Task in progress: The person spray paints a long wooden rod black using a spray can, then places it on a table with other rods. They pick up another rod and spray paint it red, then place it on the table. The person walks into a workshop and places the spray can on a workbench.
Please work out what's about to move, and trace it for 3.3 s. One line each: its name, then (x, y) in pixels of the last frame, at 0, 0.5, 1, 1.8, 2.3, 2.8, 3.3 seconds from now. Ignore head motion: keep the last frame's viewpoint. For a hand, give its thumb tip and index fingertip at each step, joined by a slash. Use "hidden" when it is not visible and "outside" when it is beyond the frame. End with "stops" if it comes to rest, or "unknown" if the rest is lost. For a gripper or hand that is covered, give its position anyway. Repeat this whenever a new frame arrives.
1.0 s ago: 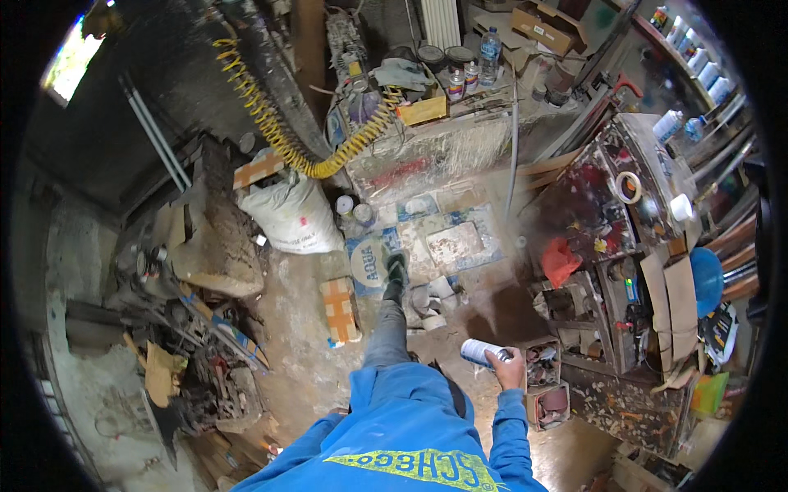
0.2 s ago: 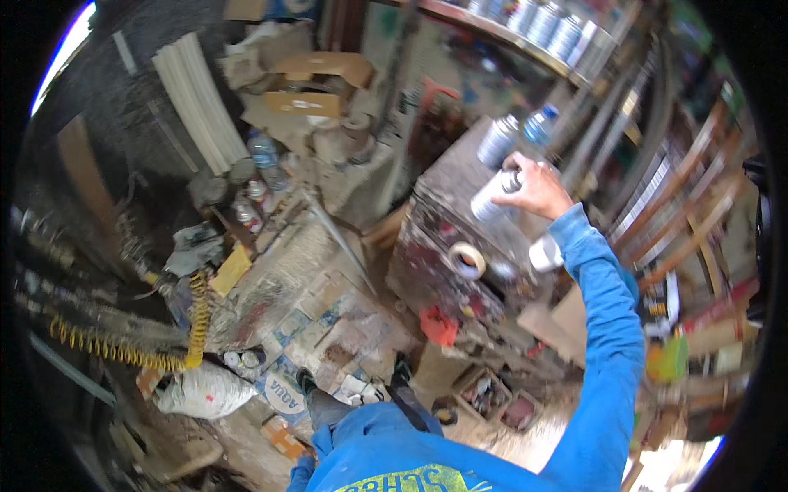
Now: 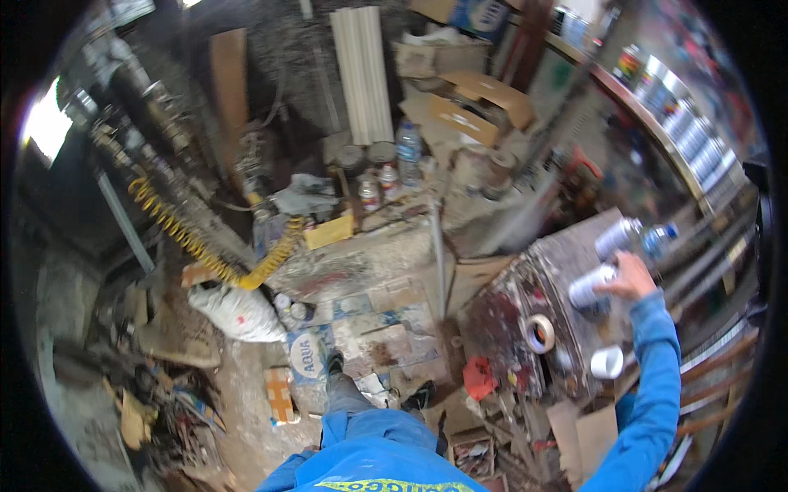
left hand: (320, 437)/(320, 438) (331, 427)/(328, 425) (262, 390)/(267, 388) (257, 379)/(269, 376) (325, 428)/(335, 423) (358, 421)/(363, 414) (292, 421)/(295, 412)
right hand: (598, 292)/(614, 265) (583, 298)/(592, 276) (357, 457)/(366, 454) (259, 463)/(265, 463) (288, 483)/(287, 480) (333, 439)/(335, 436) outside

